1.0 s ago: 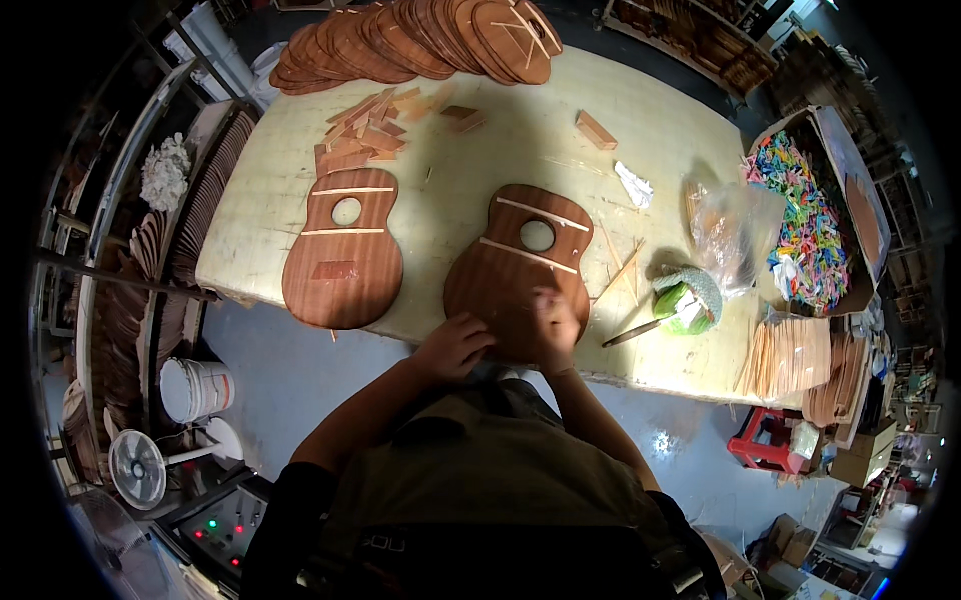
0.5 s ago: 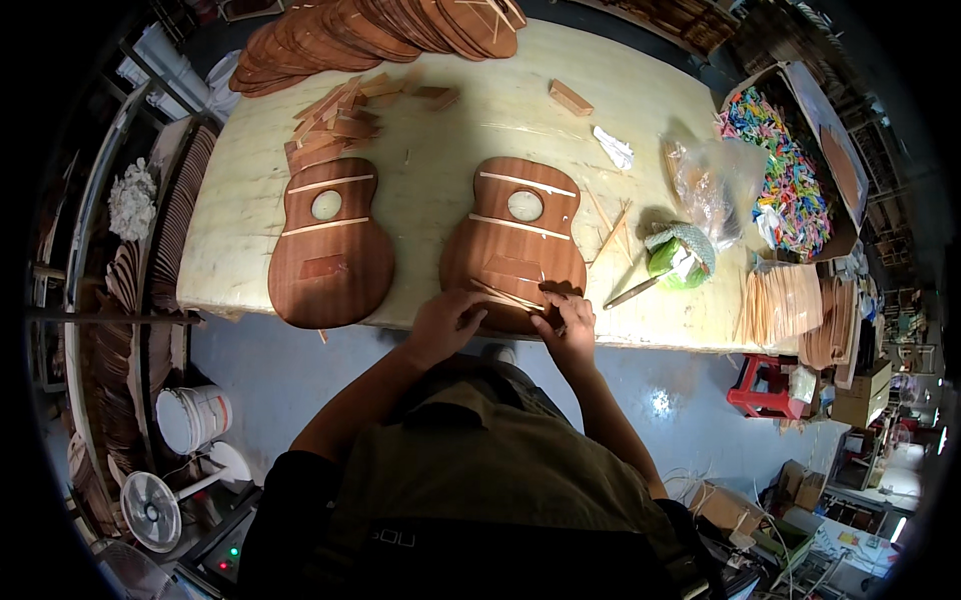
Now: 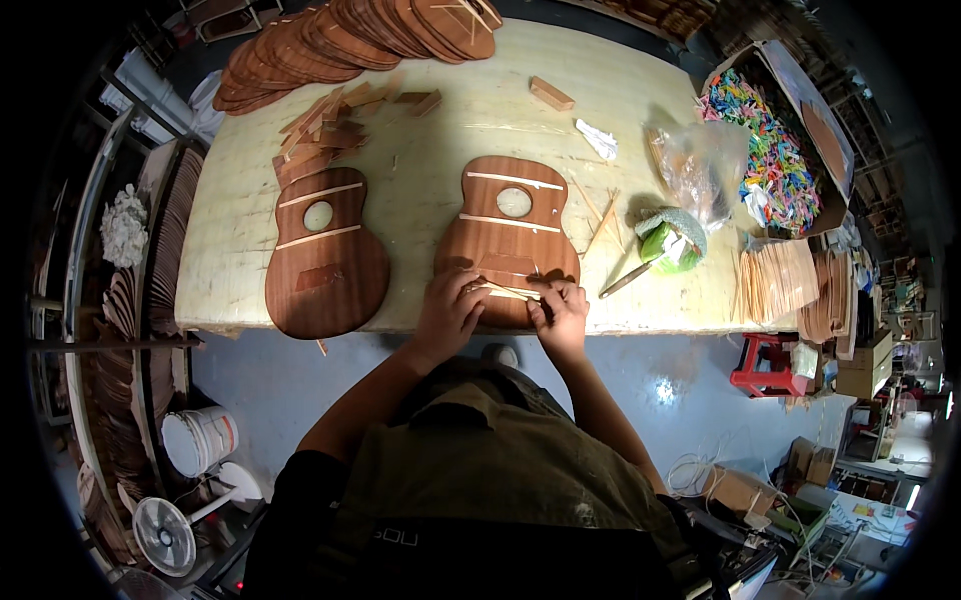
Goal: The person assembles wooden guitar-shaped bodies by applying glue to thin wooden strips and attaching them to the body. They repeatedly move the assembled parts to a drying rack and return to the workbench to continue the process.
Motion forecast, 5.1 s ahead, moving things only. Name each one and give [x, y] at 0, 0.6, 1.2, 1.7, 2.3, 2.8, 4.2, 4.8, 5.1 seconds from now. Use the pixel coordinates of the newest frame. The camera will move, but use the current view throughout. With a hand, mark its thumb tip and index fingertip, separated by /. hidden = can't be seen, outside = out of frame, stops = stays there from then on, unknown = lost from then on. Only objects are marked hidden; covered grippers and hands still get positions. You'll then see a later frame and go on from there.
bunch of thin wooden strips: [508, 291] [514, 298] [513, 285] [521, 265] [586, 265] [558, 247] [522, 261] [476, 266] [469, 266]
glue brush: [629, 276] [629, 276] [645, 282] [679, 267] [648, 255] [563, 334] [633, 271] stops
left hand: [481, 305]/[487, 292] [490, 307]/[498, 291] [488, 292]/[491, 284] [509, 271]/[515, 264] [566, 271]/[586, 279] [546, 256]/[561, 265] [513, 272]/[523, 266] [477, 274]/[481, 273] [471, 277]/[470, 278]
right hand: [533, 307]/[536, 291] [534, 313]/[538, 294] [640, 283]/[641, 283] [695, 272]/[691, 280] [651, 292]/[659, 275] [603, 333]/[605, 315] [533, 286]/[530, 283] [555, 296]/[558, 288] [545, 292]/[545, 285]

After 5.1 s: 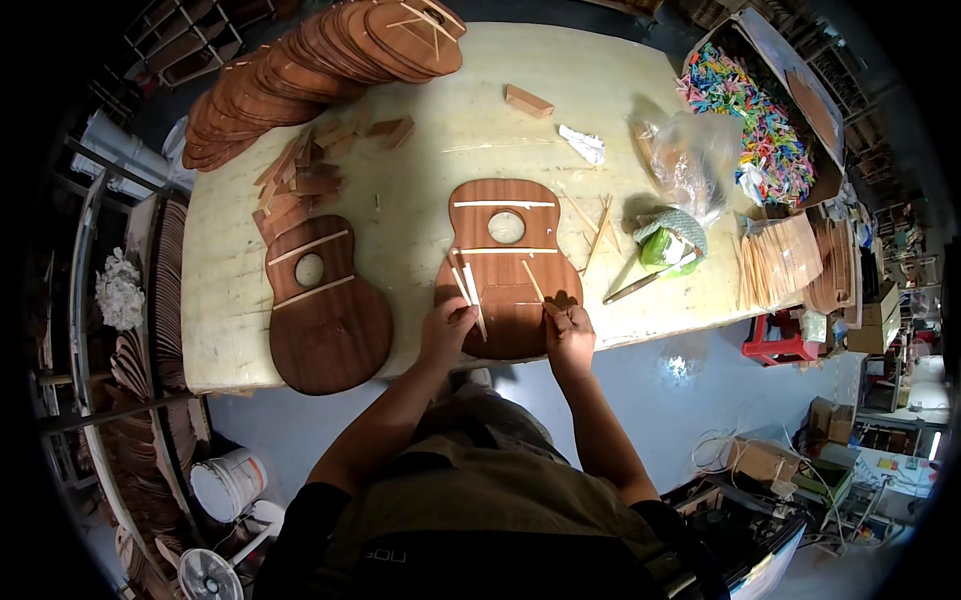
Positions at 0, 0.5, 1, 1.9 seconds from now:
bunch of thin wooden strips: [470, 297] [468, 300] [475, 298] [384, 316]
left hand: [474, 309]/[472, 308] [471, 310]/[472, 307] [479, 310]/[481, 309] [387, 325]/[394, 319]
right hand: [550, 314]/[549, 307] [548, 311]/[547, 308] [552, 310]/[549, 305] [492, 318]/[498, 312]

